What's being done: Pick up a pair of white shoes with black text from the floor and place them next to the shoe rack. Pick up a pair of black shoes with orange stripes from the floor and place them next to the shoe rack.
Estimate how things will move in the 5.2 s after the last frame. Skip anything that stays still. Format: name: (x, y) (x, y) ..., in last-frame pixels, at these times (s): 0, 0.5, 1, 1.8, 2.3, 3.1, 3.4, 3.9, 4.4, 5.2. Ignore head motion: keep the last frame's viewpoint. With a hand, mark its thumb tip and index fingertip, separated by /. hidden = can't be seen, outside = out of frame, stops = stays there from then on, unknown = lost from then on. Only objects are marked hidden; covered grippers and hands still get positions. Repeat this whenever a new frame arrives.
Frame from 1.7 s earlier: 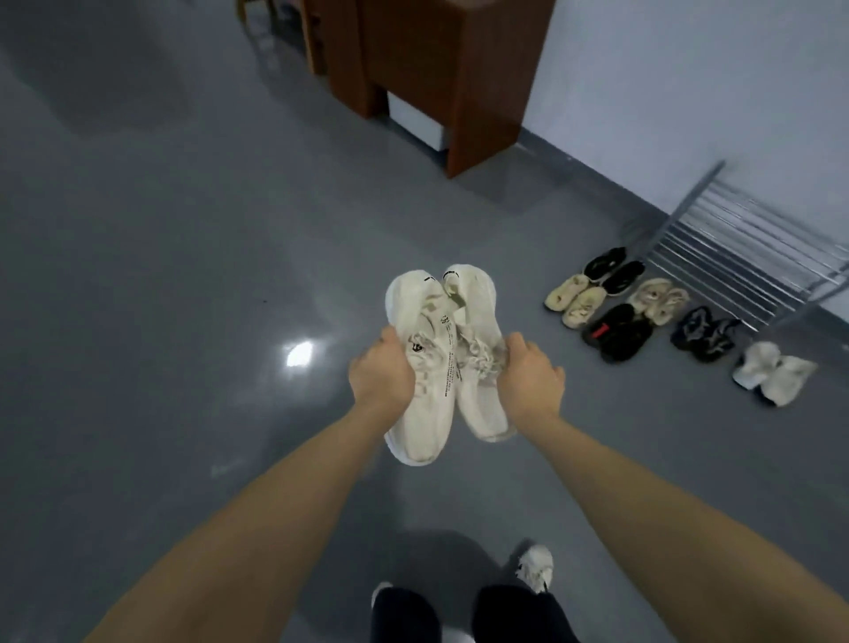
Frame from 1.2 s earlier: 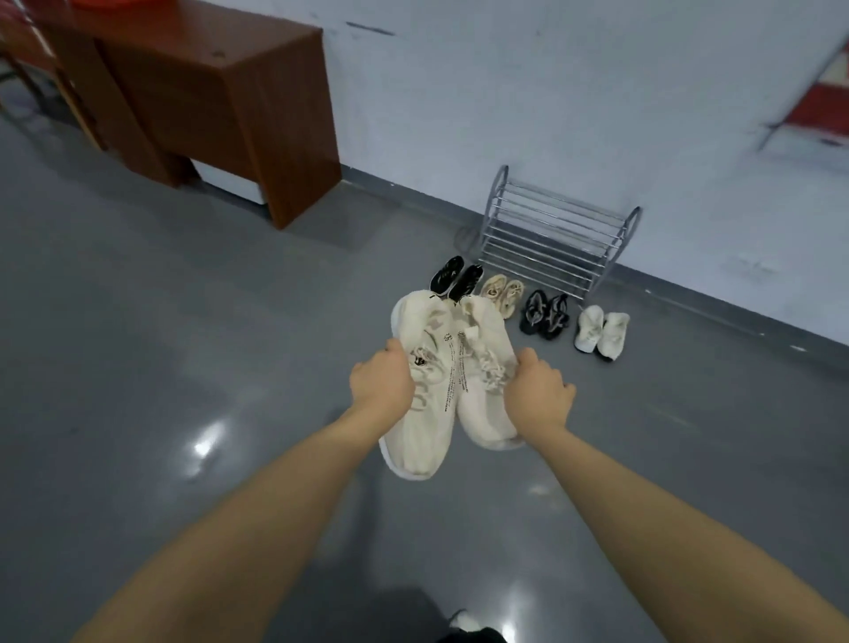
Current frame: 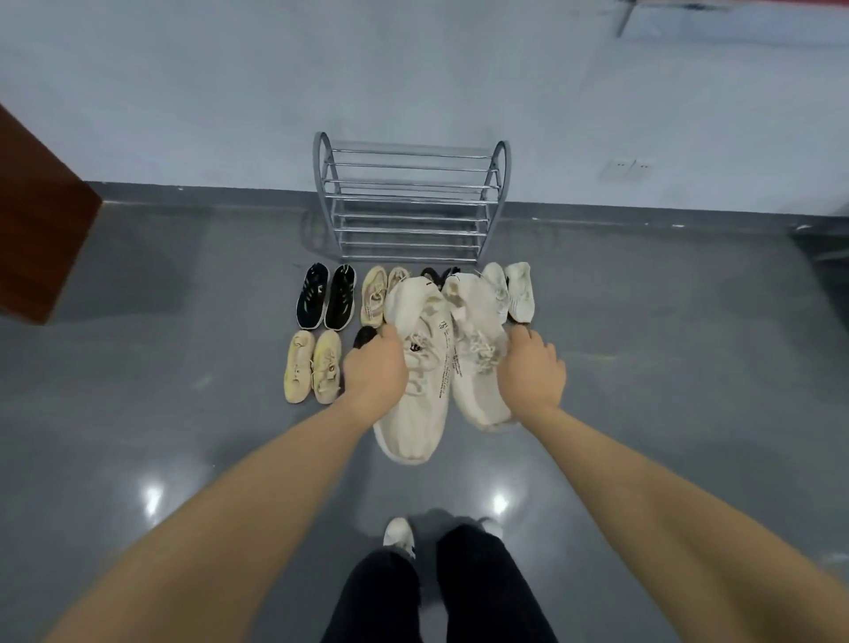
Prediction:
white shoe with black text: (415, 370) (451, 307) (444, 327) (435, 359) (434, 358) (445, 361) (445, 361) (445, 361) hidden hidden
white shoe with black text: (479, 351) (495, 302) (473, 325) (459, 360) (460, 360) (455, 375) (455, 375) (455, 375) (455, 375) hidden
left hand: (384, 351)/(382, 336) (427, 291)/(422, 291) (430, 314)/(427, 315) (424, 356)/(422, 354) (429, 366)/(420, 349) (480, 311)/(478, 307) (518, 275)/(518, 275) (598, 293)/(602, 295) (737, 531)/(734, 534) outside
right hand: (522, 357)/(515, 341) (528, 302)/(523, 301) (496, 329)/(493, 326) (477, 370)/(473, 371) (471, 372)/(473, 368) (524, 329)/(520, 322) (562, 305)/(560, 299) (640, 354)/(639, 347) outside outside

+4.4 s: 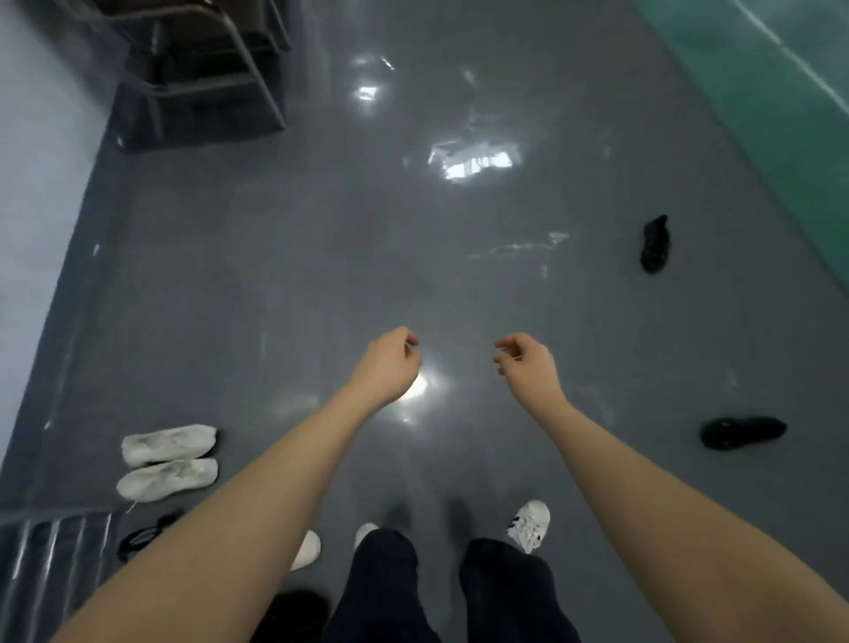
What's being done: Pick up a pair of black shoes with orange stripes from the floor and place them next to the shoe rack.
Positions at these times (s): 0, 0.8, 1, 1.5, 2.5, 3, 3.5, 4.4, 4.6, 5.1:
black shoe with orange stripes: (743, 432) (743, 432) (743, 432) (743, 432) (743, 432) (743, 432) (747, 428) (794, 304) (780, 269) (740, 210)
left hand: (414, 346)/(416, 341) outside outside outside outside (747, 422)/(749, 415) (735, 422)/(734, 416) (777, 293)/(779, 291) (763, 264)/(763, 259) (728, 206)/(721, 203)
right hand: (506, 356)/(497, 348) outside outside outside outside (750, 440)/(754, 449) (748, 444)/(748, 441) (804, 320)/(804, 318) (795, 283)/(793, 283) (756, 219)/(753, 219)

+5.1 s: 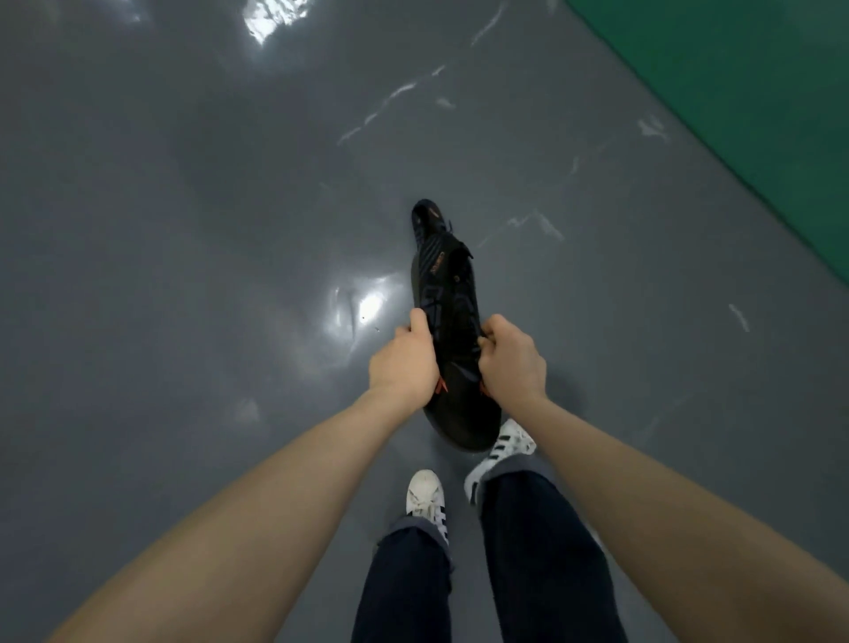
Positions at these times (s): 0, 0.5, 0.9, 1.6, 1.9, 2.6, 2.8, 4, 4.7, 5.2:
black shoe with orange stripes: (454, 342) (425, 246) (409, 247) (397, 261) (372, 257) (146, 327) (37, 454) hidden hidden hidden
black shoe with orange stripes: (430, 223) (430, 223) (430, 223) (435, 254) (414, 246) (228, 272) (139, 350) outside hidden outside
left hand: (427, 342)/(418, 325) (400, 242)/(392, 242) (386, 239)/(384, 246) (378, 256)/(375, 262) (344, 259)/(342, 258) (93, 361)/(88, 345) outside unknown
right hand: (496, 341)/(489, 344) (455, 226)/(451, 234) (441, 230)/(443, 228) (454, 252)/(451, 247) (432, 237)/(427, 236) (211, 236)/(213, 239) (101, 317)/(100, 322) unknown

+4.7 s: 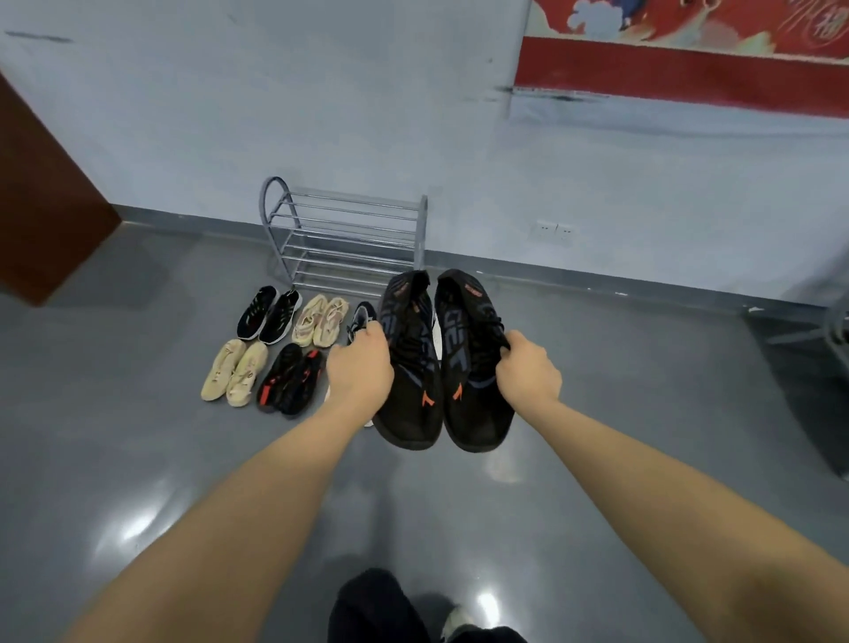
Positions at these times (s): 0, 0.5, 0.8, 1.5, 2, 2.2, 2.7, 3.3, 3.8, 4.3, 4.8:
black shoe with orange stripes: (407, 359) (365, 278) (365, 281) (404, 366) (395, 382) (398, 383) (389, 359) (405, 361) (444, 383) (439, 389) (436, 398)
black shoe with orange stripes: (472, 361) (418, 284) (411, 289) (432, 371) (440, 383) (438, 383) (425, 389) (411, 397) stops
left hand: (372, 348)/(369, 334) (339, 265)/(341, 259) (343, 270)/(346, 269) (393, 356)/(390, 358) (380, 380)/(382, 374) (381, 387)/(384, 373) (376, 349)/(381, 338) (399, 351)/(405, 348) (440, 367)/(437, 355) (424, 393)/(417, 379) (419, 389)/(418, 384)
right hand: (514, 351)/(505, 354) (444, 273)/(437, 276) (433, 279)/(427, 281) (446, 363)/(441, 364) (452, 379)/(448, 376) (452, 379)/(446, 374) (429, 378)/(422, 380) (424, 361)/(428, 345) (455, 385)/(457, 387) (451, 396)/(449, 375) (444, 407)/(446, 386)

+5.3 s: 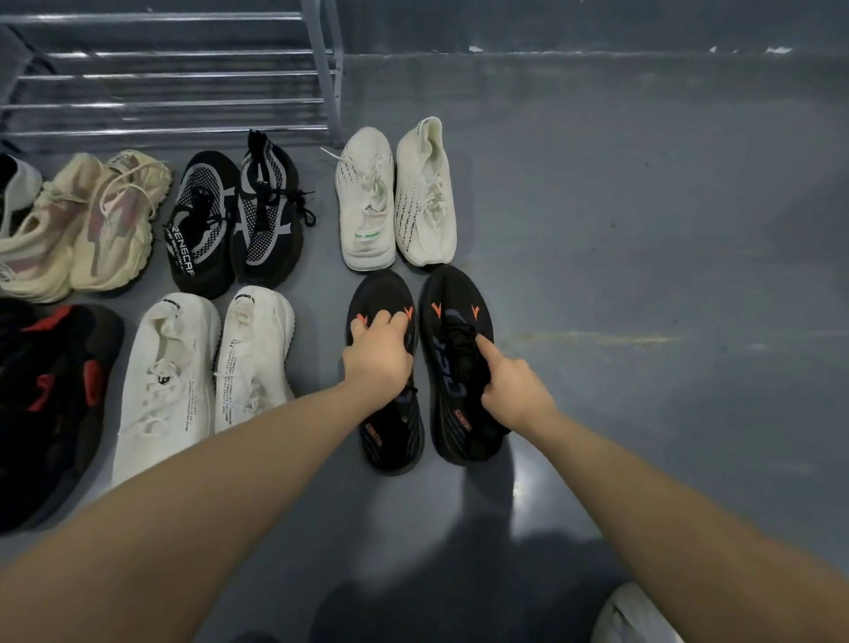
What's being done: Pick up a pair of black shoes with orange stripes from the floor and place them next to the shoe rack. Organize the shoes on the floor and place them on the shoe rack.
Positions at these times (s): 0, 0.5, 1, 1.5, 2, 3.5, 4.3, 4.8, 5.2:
white shoe with black text: (166, 387) (166, 387) (166, 387) (166, 387) (166, 387) (136, 405) (119, 377) (74, 389) (158, 403)
white shoe with black text: (253, 365) (253, 365) (253, 365) (250, 392) (266, 367) (256, 409) (267, 413) stops
black shoe with orange stripes: (460, 365) (460, 364) (459, 348) stops
black shoe with orange stripes: (385, 371) (386, 372) (388, 348) stops
left hand: (401, 349)/(399, 330) (413, 334)/(397, 322) (314, 342)/(307, 324) (225, 385)/(219, 356) (208, 346)/(190, 299) (197, 386)/(199, 370) (100, 363)/(87, 323) (55, 371)/(59, 359) (86, 410)/(111, 396)
right hand: (495, 382)/(479, 326) (468, 362)/(472, 320) (374, 320)/(370, 306) (249, 375)/(288, 346) (279, 319)/(265, 317) (238, 385)/(246, 362) (164, 340)/(156, 338) (165, 354)/(204, 325) (243, 393)/(279, 367)

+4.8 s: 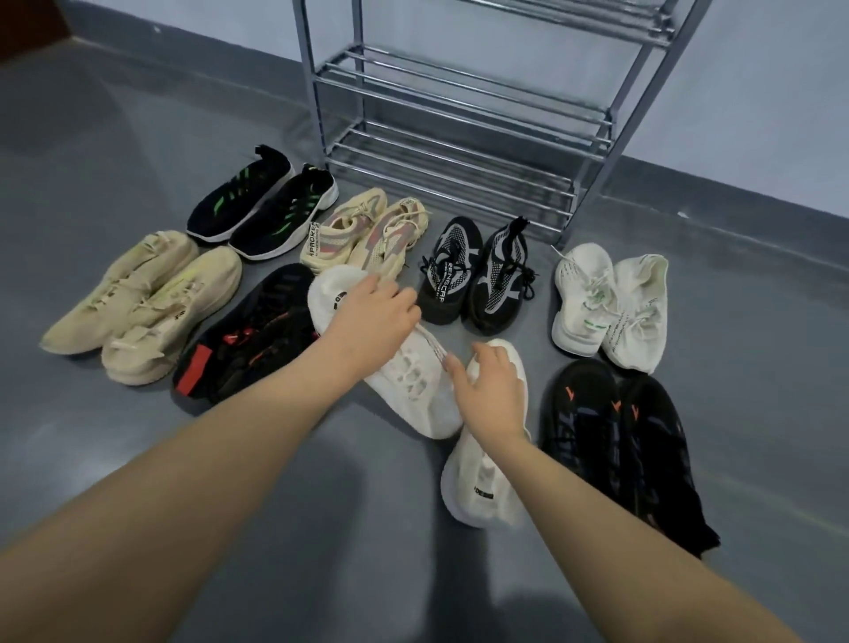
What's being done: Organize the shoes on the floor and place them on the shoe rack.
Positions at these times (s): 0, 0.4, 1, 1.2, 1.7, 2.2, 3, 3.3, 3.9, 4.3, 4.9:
white shoe with black text: (387, 353) (415, 389) (411, 393) (410, 394) (400, 393) stops
white shoe with black text: (486, 437) (486, 433) (467, 419) stops
black shoe with red accents: (276, 347) (276, 347) (276, 347) (276, 347) (276, 347) (276, 347) (276, 347) (294, 373) (294, 382) (283, 354) (308, 300)
left hand: (376, 333)/(388, 327) (370, 371)/(379, 369) (365, 400)/(371, 412) (361, 402)/(370, 410) (372, 362)/(368, 356) (320, 276)/(319, 272) (278, 272)/(269, 265) (271, 306)/(264, 297) (288, 318)/(281, 302) (303, 318)/(285, 318) (319, 269)/(327, 266)
right hand: (450, 354)/(470, 344) (465, 411)/(492, 402) (460, 389)/(465, 390) (460, 392)/(463, 388) (427, 363)/(434, 353) (382, 291)/(385, 289) (316, 295)/(315, 274) (303, 323)/(300, 299) (329, 333)/(329, 321) (331, 297)/(330, 299) (382, 287)/(379, 285)

